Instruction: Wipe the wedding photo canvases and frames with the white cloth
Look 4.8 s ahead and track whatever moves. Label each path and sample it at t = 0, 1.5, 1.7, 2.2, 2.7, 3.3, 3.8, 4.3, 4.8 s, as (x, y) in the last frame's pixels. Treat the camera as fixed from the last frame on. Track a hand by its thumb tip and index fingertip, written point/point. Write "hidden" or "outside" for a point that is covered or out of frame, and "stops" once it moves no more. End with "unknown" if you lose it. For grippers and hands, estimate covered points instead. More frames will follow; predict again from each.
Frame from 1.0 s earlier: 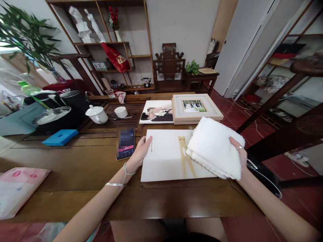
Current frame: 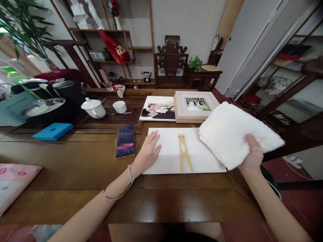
folded white cloth: (237, 134) (212, 150) (207, 138) (218, 168) (205, 138) (207, 147) (206, 157) (198, 137) (194, 148)
right hand: (242, 135)/(236, 131) (212, 165)/(193, 145) (204, 152)/(190, 136) (220, 187)/(197, 162) (202, 153)/(189, 136) (205, 162)/(188, 143) (202, 175)/(185, 151) (191, 150)/(184, 136) (194, 164)/(179, 149)

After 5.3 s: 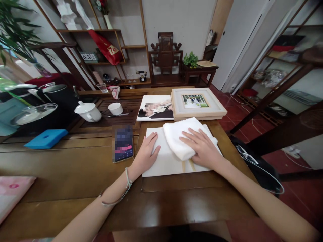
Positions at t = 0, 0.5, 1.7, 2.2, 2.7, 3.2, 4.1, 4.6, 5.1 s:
folded white cloth: (188, 138) (178, 169) (175, 133) (183, 133) (180, 151) (180, 165) (211, 166) (206, 139) (204, 134)
right hand: (192, 152)/(180, 140) (177, 193)/(168, 179) (167, 135)/(160, 127) (180, 144)/(170, 133) (180, 170)/(164, 157) (180, 182)/(165, 170) (215, 170)/(194, 166) (210, 158)/(193, 146) (202, 148)/(191, 132)

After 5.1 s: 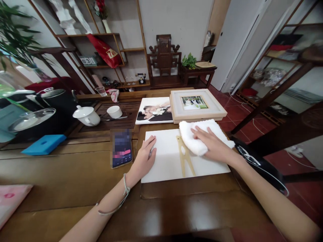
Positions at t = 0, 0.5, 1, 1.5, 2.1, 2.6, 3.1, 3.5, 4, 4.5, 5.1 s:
folded white cloth: (204, 137) (211, 167) (205, 149) (206, 143) (194, 159) (181, 139) (179, 146) (176, 183) (173, 139) (165, 133) (181, 160)
right hand: (203, 151)/(190, 135) (225, 183)/(193, 164) (206, 170)/(191, 155) (202, 159)/(190, 136) (197, 181)/(175, 156) (177, 159)/(166, 141) (170, 163)/(166, 144) (158, 199)/(153, 172) (168, 143)/(163, 141) (167, 143)/(158, 139) (184, 181)/(169, 163)

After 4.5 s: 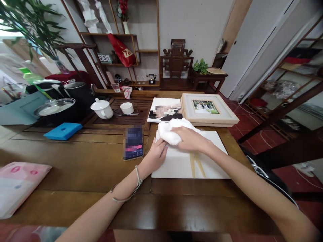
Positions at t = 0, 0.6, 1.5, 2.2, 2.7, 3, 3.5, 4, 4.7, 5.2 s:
folded white cloth: (178, 133) (191, 160) (193, 155) (189, 151) (215, 163) (219, 159) (227, 170) (216, 141) (215, 145) (234, 177)
right hand: (179, 142)/(170, 138) (193, 181)/(179, 162) (188, 170)/(178, 150) (181, 170)/(171, 150) (220, 183)/(195, 160) (227, 174)/(205, 153) (233, 189)/(209, 165) (214, 155)/(202, 141) (215, 158)/(200, 139) (244, 198)/(211, 169)

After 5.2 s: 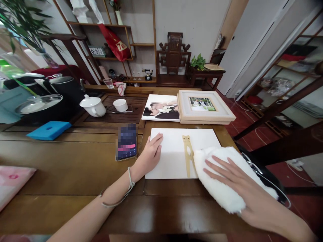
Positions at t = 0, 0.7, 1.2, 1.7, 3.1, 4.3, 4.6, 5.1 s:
folded white cloth: (230, 177) (220, 163) (206, 141) (189, 184) (169, 135) (188, 171) (189, 145) (217, 145)
right hand: (239, 198)/(206, 169) (217, 179)/(196, 152) (196, 139)/(191, 129) (173, 212)/(162, 170) (159, 133)/(159, 133) (184, 195)/(165, 165) (193, 164)/(174, 144) (221, 163)/(200, 141)

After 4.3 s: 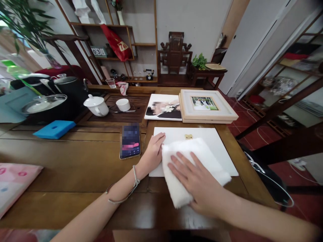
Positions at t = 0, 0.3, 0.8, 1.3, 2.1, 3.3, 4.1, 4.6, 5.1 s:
folded white cloth: (192, 169) (192, 144) (221, 144) (217, 142) (218, 143) (210, 162) (201, 168) (191, 139) (191, 174)
right hand: (188, 192)/(169, 163) (197, 163)/(177, 143) (224, 162)/(203, 140) (220, 158)/(200, 138) (220, 159)/(202, 138) (215, 186)/(188, 157) (198, 193)/(177, 164) (177, 157)/(174, 136) (177, 198)/(168, 167)

